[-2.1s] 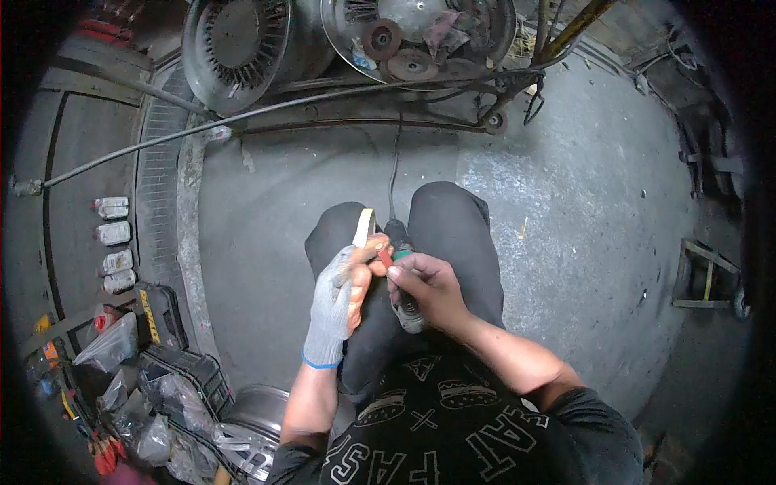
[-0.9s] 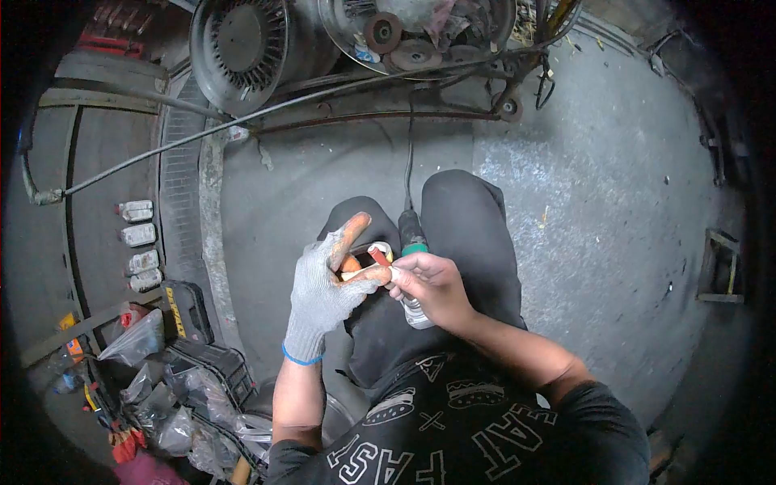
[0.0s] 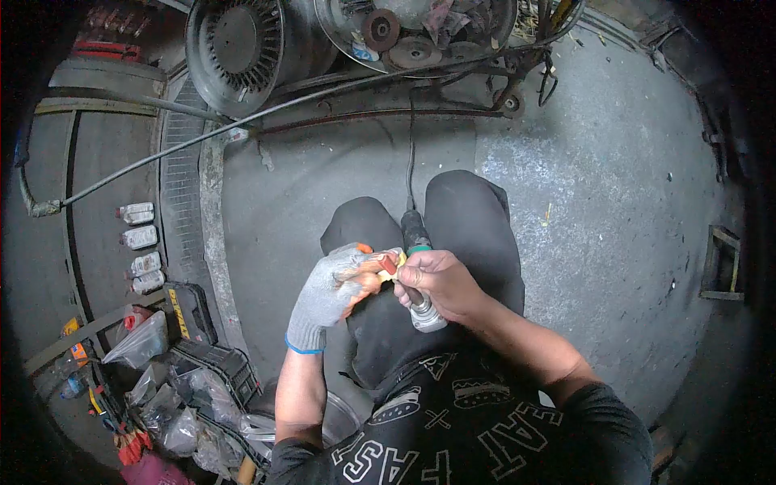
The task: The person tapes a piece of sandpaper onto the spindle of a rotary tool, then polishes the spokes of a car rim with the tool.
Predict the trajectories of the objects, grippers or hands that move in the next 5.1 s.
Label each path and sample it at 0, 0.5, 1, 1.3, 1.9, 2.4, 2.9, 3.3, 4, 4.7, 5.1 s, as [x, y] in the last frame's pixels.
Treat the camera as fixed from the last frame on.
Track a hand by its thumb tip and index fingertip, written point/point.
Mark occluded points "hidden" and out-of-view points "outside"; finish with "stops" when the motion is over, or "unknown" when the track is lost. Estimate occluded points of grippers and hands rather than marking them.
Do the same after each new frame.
roll of yellow masking tape: [381, 266] [395, 251] [372, 258] [374, 269] [382, 277] [420, 284] [340, 309] [349, 292] [360, 258] [373, 259] [377, 253]
left hand: [380, 289]/[381, 261] [386, 284]/[391, 263] [390, 291]/[385, 266] [382, 296]/[386, 275] [395, 265]/[414, 259] [411, 335]/[426, 253] [354, 344]/[348, 325] [368, 315]/[365, 306] [371, 284]/[375, 274] [371, 287]/[375, 270] [380, 290]/[380, 270]
right hand: [399, 272]/[398, 280] [393, 275]/[392, 287] [389, 281]/[390, 290] [390, 286]/[392, 295] [387, 292]/[385, 296] [398, 284]/[397, 275] [387, 278]/[385, 273] [388, 284]/[391, 270] [390, 292]/[393, 273] [391, 298]/[398, 287] [398, 308]/[408, 292]

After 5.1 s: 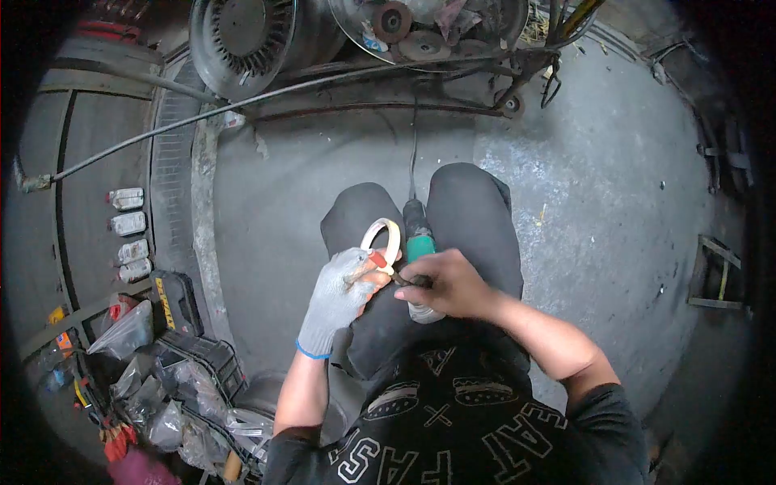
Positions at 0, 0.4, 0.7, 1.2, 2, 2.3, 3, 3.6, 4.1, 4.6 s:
right hand: [402, 299]/[412, 283] [407, 302]/[409, 279] [412, 309]/[414, 290] [398, 302]/[407, 283] [406, 305]/[410, 294] [402, 291]/[406, 274] [404, 311]/[407, 298] [400, 294]/[403, 283] [402, 304]/[418, 282] [406, 302]/[421, 277]

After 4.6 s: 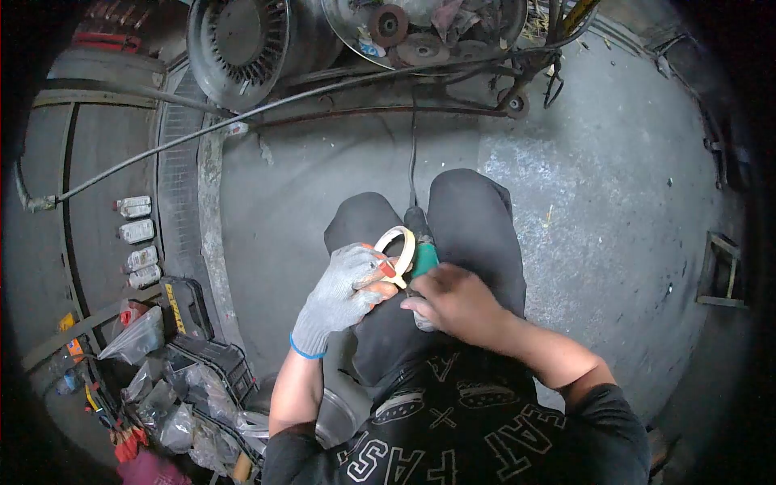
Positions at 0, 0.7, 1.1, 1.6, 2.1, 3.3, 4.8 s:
green and silver rotary grinder with sandpaper tip: [423, 267] [425, 268] [432, 278] [447, 352] hidden hidden hidden
roll of yellow masking tape: [393, 251] [395, 248] [382, 47] outside hidden hidden hidden
left hand: [390, 299]/[389, 272] [395, 295]/[395, 275] [399, 90]/[389, 59] outside unknown
right hand: [407, 313]/[421, 288] [401, 305]/[413, 297] [408, 303]/[402, 292] [416, 366]/[406, 369] unknown

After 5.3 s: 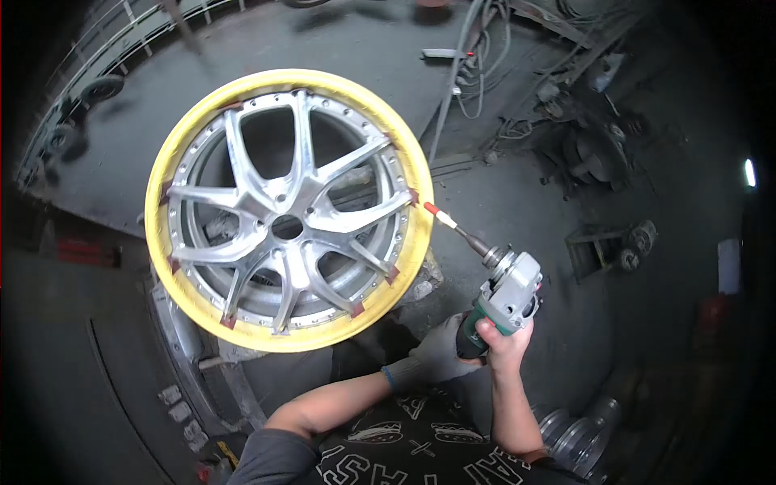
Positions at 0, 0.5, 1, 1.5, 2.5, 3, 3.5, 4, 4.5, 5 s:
green and silver rotary grinder with sandpaper tip: [500, 303] [470, 289] [458, 271] [456, 251] [458, 265] [440, 278] [459, 259] [438, 269] [462, 238] [459, 244]
left hand: [481, 362]/[475, 316] [468, 342]/[462, 315] [467, 286]/[454, 255] [472, 266]/[467, 256] [422, 264]/[441, 274] [409, 267]/[426, 281] [418, 264]/[430, 273] [428, 234]/[437, 254] [445, 210]/[460, 224] [444, 206]/[460, 232]
right hand: [480, 325]/[502, 288] [478, 338]/[475, 267] [471, 320]/[456, 255] [466, 279]/[458, 235] [464, 276]/[455, 233] [460, 294]/[439, 257] [467, 252]/[456, 229] [455, 303]/[440, 259] [477, 255]/[460, 226] [470, 261]/[455, 237]

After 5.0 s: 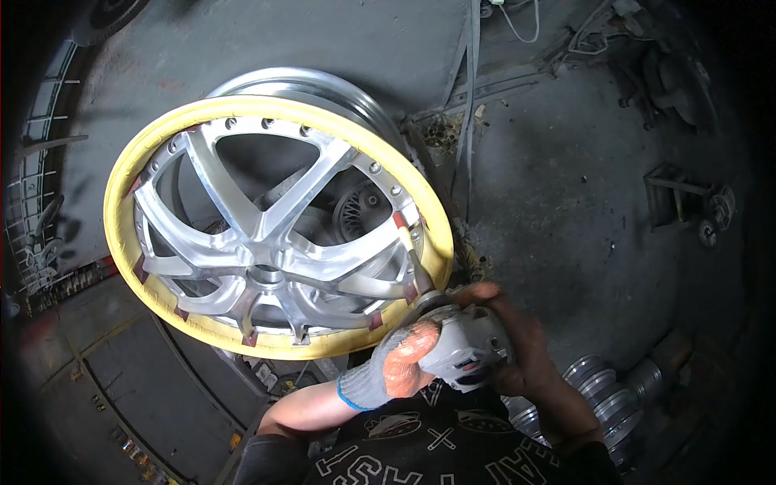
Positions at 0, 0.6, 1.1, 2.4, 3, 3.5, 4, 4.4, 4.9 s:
green and silver rotary grinder with sandpaper tip: [464, 342] [462, 343] [445, 356] [469, 349] [473, 344] [453, 358] [476, 339] [424, 374] [464, 348]
left hand: [422, 333]/[486, 292] [420, 328]/[482, 292] [406, 350]/[474, 300] [436, 354]/[461, 315] [442, 349]/[461, 312] [428, 369]/[449, 322] [444, 317]/[499, 284] [376, 359]/[446, 309] [427, 319]/[482, 300]
right hand: [474, 370]/[476, 299] [470, 371]/[474, 305] [468, 384]/[467, 314] [485, 375]/[477, 312] [492, 374]/[480, 308] [466, 390]/[461, 319] [480, 359]/[488, 296] [447, 402]/[442, 327] [485, 371]/[483, 300]

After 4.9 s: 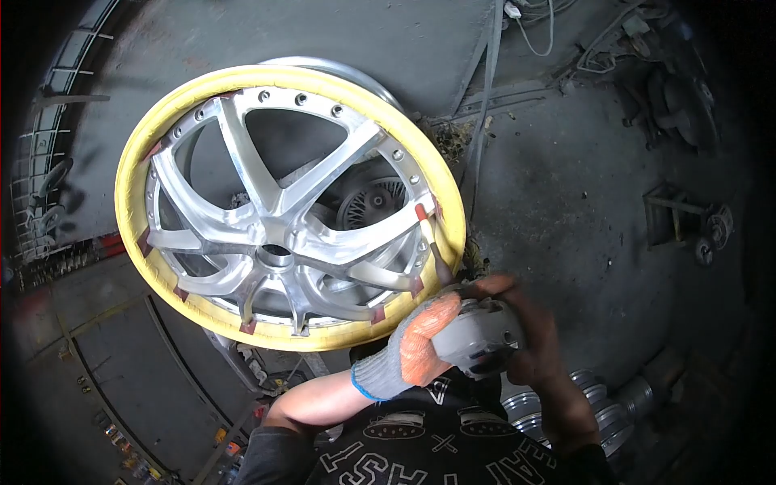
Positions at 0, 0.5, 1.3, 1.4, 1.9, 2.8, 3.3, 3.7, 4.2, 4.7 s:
green and silver rotary grinder with sandpaper tip: [475, 331] [440, 363] [467, 341] [469, 342] [458, 359] [486, 335] [484, 331] [469, 344] [479, 335] [431, 359]
left hand: [443, 296]/[492, 287] [390, 373]/[441, 315] [428, 306]/[475, 313] [429, 304]/[447, 332] [412, 380]/[434, 340] [434, 330]/[446, 309] [442, 336]/[445, 311] [433, 347]/[435, 314] [436, 330]/[438, 312] [380, 361]/[401, 324]
right hand: [496, 354]/[493, 288] [448, 400]/[467, 322] [496, 350]/[500, 305] [497, 347]/[502, 307] [482, 353]/[492, 319] [500, 344]/[517, 303] [497, 340]/[510, 300] [490, 353]/[495, 309] [492, 346]/[503, 306] [462, 359]/[467, 323]

